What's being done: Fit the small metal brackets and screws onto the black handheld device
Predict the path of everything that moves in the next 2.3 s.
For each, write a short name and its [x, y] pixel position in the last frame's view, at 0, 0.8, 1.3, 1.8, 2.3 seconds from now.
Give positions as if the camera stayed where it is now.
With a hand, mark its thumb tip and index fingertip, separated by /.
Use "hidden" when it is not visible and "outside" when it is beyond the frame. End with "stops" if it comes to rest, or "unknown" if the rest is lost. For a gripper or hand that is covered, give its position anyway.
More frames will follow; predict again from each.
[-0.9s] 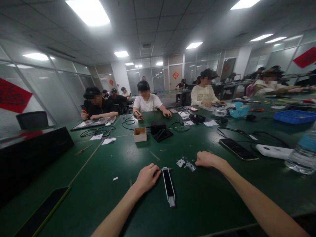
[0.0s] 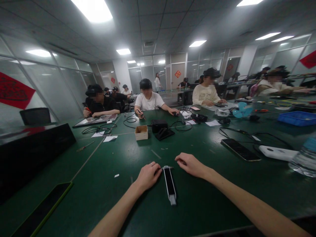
right hand: [179, 163]/[175, 162] [173, 169]/[172, 168] [173, 169]/[171, 167] [185, 159]/[185, 159] [192, 166]/[190, 166]

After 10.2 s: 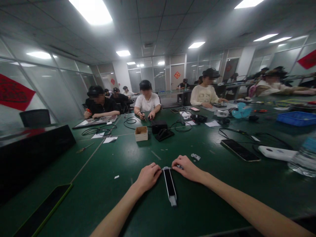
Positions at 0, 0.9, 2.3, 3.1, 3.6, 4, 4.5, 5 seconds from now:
black handheld device with silver frame: [169, 186] [167, 188] [164, 190] [155, 189] [153, 191] [154, 193] [153, 191] [155, 188]
right hand: [173, 168]/[173, 168] [173, 169]/[171, 169] [171, 171]/[170, 170] [170, 179]/[168, 182] [174, 184]/[167, 188] [174, 187]/[173, 191] [172, 182]/[167, 187] [170, 175]/[169, 175]

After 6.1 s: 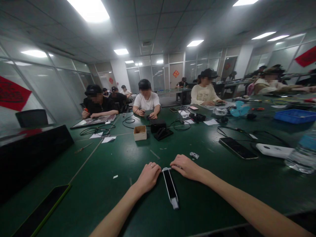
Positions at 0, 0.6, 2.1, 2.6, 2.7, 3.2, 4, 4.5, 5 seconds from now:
left hand: [160, 169]/[161, 173] [162, 173]/[163, 172] [162, 173]/[162, 172] [162, 172]/[163, 172] [162, 172]/[163, 172] [162, 173]/[163, 170] [166, 174]/[168, 172] [165, 174]/[167, 173] [162, 174]/[164, 174]
right hand: [173, 167]/[171, 167] [189, 151]/[186, 151] [183, 158]/[181, 158] [184, 158]/[183, 160] [184, 158]/[183, 160] [173, 165]/[170, 165] [170, 172]/[168, 173] [169, 173]/[168, 174] [171, 171]/[167, 171]

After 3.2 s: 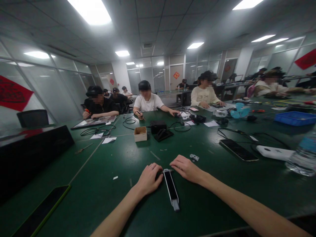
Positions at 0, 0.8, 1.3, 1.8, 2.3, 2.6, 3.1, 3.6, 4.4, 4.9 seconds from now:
right hand: [173, 167]/[170, 167] [170, 174]/[168, 174] [169, 174]/[168, 175] [171, 172]/[167, 172] stops

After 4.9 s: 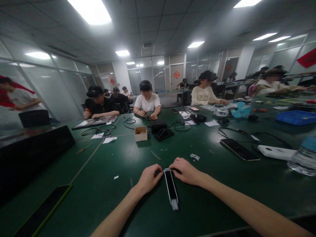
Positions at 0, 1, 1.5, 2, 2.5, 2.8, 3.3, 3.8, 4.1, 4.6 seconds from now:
left hand: [162, 173]/[162, 173] [162, 174]/[163, 173] [161, 174]/[163, 173] [161, 174]/[163, 173] [161, 174]/[163, 172] [161, 174]/[163, 173] [161, 174]/[163, 173] [167, 178]/[168, 175] [168, 178]/[169, 178] [158, 172]/[161, 171]
right hand: [173, 171]/[169, 171] [188, 161]/[186, 161] [187, 159]/[185, 161] [184, 160]/[184, 162] [185, 162]/[183, 162] [185, 165]/[182, 160] [183, 165]/[181, 159] [173, 178]/[177, 178] [172, 177]/[176, 180] [172, 172]/[172, 172]

